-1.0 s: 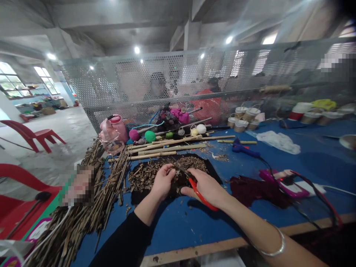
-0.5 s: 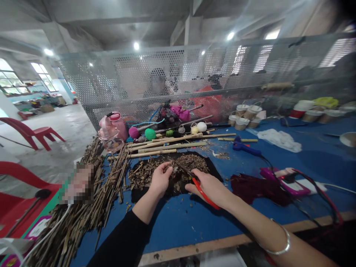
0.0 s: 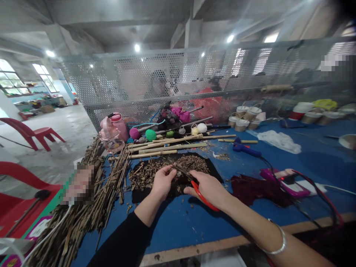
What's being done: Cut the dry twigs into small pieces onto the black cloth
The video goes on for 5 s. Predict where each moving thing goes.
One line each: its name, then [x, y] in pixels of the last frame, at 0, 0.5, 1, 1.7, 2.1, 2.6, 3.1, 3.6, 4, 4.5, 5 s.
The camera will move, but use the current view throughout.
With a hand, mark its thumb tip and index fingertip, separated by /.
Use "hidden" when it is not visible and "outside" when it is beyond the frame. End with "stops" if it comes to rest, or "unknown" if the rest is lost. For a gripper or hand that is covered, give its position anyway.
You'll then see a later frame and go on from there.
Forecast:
right hand: [184, 190]/[189, 180] [188, 188]/[192, 179] [186, 191]/[189, 175] [188, 184]/[195, 185] [186, 194]/[191, 177] [183, 188]/[189, 176] [186, 186]/[196, 186] [189, 190]/[195, 179] [185, 193]/[189, 175] [184, 188]/[191, 181] [185, 186]/[195, 189]

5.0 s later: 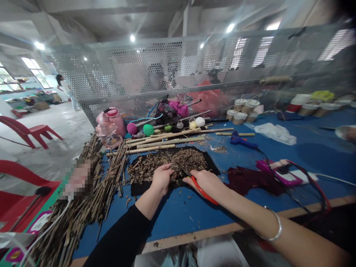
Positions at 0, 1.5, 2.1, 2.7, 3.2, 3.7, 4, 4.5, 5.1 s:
red and yellow handled scissors: [195, 181] [192, 181] [193, 181] [200, 181] [212, 176] [215, 172] stops
small bunch of dry twig pieces: [172, 167] [172, 168] [170, 167] [167, 163] [167, 162] [170, 161] stops
left hand: [178, 170]/[177, 166] [179, 166]/[173, 169] [176, 164]/[172, 165] [171, 162]/[168, 162] [172, 161]/[168, 164] [173, 163]/[174, 159] [172, 163]/[174, 160] [172, 161]/[169, 157] [171, 160]/[172, 159]
right hand: [183, 178]/[193, 181] [182, 178]/[191, 180] [182, 186]/[189, 172] [190, 185]/[193, 168] [208, 170]/[210, 169] [174, 160]/[171, 160] [174, 161]/[173, 161] [178, 159]/[179, 162] [177, 162]/[173, 163]

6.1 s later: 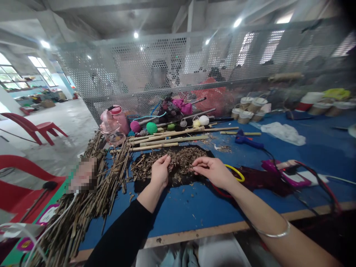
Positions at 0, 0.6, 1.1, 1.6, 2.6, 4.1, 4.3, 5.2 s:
red and yellow handled scissors: [225, 172] [225, 172] [225, 172] [225, 172] [225, 172] [192, 174] [192, 174] [198, 174]
small bunch of dry twig pieces: [169, 157] [170, 157] [170, 158] [168, 157] [169, 157] [171, 161] [173, 162] [176, 162]
left hand: [172, 155]/[170, 155] [173, 156]/[171, 155] [173, 157]/[171, 156] [173, 155]/[171, 156] [170, 154]/[168, 156] [176, 158]/[173, 158] [178, 159]/[175, 159] [180, 160]/[176, 160]
right hand: [192, 167]/[192, 167] [234, 196]/[232, 194] [191, 175]/[189, 178] [183, 159]/[181, 163] unknown

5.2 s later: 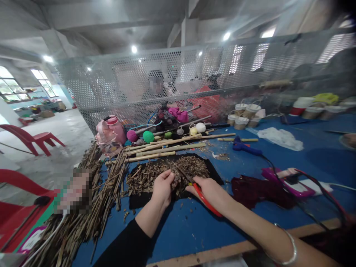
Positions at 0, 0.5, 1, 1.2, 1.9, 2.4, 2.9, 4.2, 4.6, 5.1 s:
red and yellow handled scissors: [196, 188] [192, 193] [190, 192] [191, 191] [191, 192] [191, 189] [195, 192] [190, 187] [190, 188] [194, 177]
right hand: [187, 187]/[196, 190] [181, 201]/[188, 181] [180, 197]/[186, 178] [181, 193]/[186, 181] [182, 189]/[190, 189] [181, 187]/[189, 186] [186, 198]/[191, 182] [180, 189]/[188, 184] [180, 189]/[188, 186] [182, 178]/[191, 186]

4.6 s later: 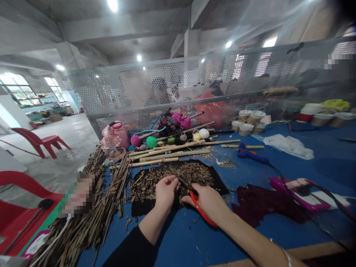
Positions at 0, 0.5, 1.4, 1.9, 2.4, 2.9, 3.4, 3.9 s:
red and yellow handled scissors: [193, 195] [196, 184] [188, 178] [199, 186] [193, 201] stops
right hand: [183, 195]/[191, 193] [184, 185]/[194, 193] [183, 176]/[181, 168] [189, 187]/[190, 175] [185, 203]/[188, 184] [186, 200]/[190, 196] [185, 205]/[191, 188] [185, 202]/[189, 194]

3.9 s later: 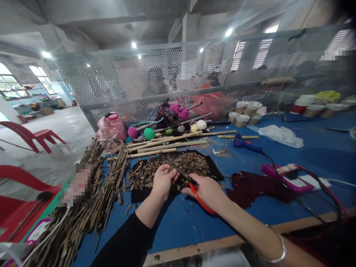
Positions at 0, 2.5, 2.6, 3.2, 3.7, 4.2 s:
red and yellow handled scissors: [192, 187] [203, 172] [203, 172] [205, 175] [205, 171] [194, 188]
left hand: [179, 168]/[170, 168] [163, 168]/[164, 163] [163, 169]/[165, 164] [178, 191]/[179, 195] [174, 164]/[172, 167] [174, 166]/[172, 168]

